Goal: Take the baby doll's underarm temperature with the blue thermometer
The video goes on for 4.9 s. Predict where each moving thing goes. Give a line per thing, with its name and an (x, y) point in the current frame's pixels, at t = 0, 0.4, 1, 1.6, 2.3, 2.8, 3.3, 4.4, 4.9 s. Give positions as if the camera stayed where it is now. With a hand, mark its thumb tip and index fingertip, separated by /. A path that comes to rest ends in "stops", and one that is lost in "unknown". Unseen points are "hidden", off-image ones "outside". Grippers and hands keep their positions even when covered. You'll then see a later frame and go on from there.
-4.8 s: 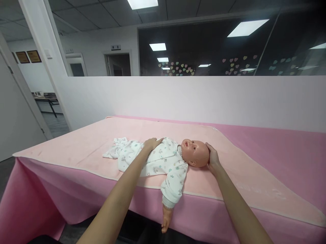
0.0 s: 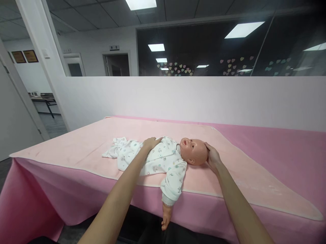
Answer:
right hand: (204, 143)/(200, 142) (207, 144)/(201, 144) (215, 150)/(208, 144) (202, 144)/(195, 144) (203, 143)/(194, 143) (211, 143)/(206, 144) (204, 143)/(197, 145) (207, 147)/(205, 147) (202, 144)/(193, 144)

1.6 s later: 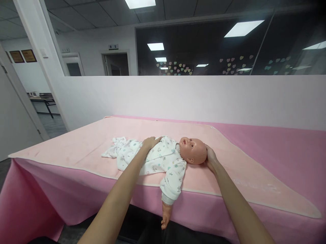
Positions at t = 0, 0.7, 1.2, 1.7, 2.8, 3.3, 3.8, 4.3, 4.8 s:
right hand: (201, 144)/(194, 143) (202, 142)/(193, 143) (210, 143)/(205, 143) (203, 142)/(196, 144) (206, 147)/(204, 146) (201, 143)/(193, 143) (209, 142)/(203, 142) (204, 142)/(199, 144) (205, 141)/(200, 142)

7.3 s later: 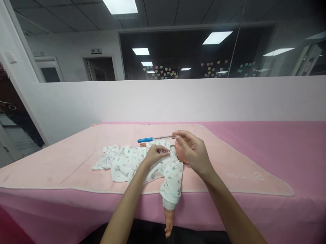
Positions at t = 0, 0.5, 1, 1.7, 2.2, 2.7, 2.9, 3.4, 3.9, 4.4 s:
blue-capped thermometer: (156, 138) (160, 142) (203, 174) (201, 175) stops
left hand: (170, 154)/(170, 152) (170, 154)/(170, 152) (169, 152)/(170, 152) (164, 146)/(165, 147) (163, 144)/(163, 145) (166, 149)/(167, 148) stops
right hand: (178, 137)/(173, 135) (181, 143)/(177, 139) (216, 174)/(213, 172) (177, 156)/(173, 154) (170, 155)/(165, 152) (169, 152)/(165, 149) (170, 152)/(166, 148) (169, 152)/(167, 149) (170, 153)/(168, 152) (169, 152)/(165, 151)

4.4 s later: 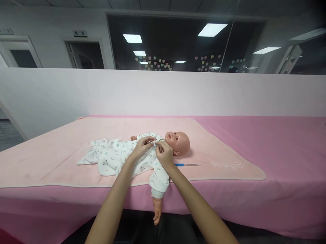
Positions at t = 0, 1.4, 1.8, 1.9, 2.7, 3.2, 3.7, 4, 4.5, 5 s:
left hand: (155, 144)/(157, 140) (138, 152)/(142, 148) (144, 154)/(145, 153) (144, 154)/(145, 152) (142, 152)/(142, 155) (145, 153)/(145, 152) (125, 156)/(130, 154) (127, 156)/(132, 155) (131, 161)/(136, 155) (134, 161)/(135, 159)
right hand: (159, 146)/(155, 144) (146, 151)/(145, 150) (148, 151)/(145, 152) (148, 151)/(145, 151) (148, 150)/(147, 151) (149, 150)/(147, 151) (148, 151)/(144, 151) (135, 157)/(133, 156) (136, 159)/(134, 160) (137, 158)/(137, 160)

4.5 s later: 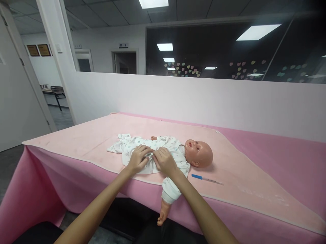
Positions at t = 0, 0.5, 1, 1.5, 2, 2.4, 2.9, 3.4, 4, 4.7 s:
blue-capped thermometer: (207, 180) (207, 180) (207, 180) (207, 180) (207, 180) (207, 180) (207, 180) (206, 178) (205, 166) (249, 100)
left hand: (149, 157)/(154, 153) (152, 158)/(153, 156) (152, 157)/(153, 156) (153, 157)/(154, 156) (151, 157)/(152, 157) (150, 153)/(147, 159) (146, 148)/(143, 151) stops
right hand: (154, 156)/(152, 157) (156, 156)/(155, 158) (156, 155)/(156, 157) (156, 156)/(155, 157) (156, 154)/(155, 156) (157, 153)/(156, 153) (164, 149)/(164, 149) (211, 178)/(210, 176) (205, 159)/(208, 170) (214, 112)/(205, 129)

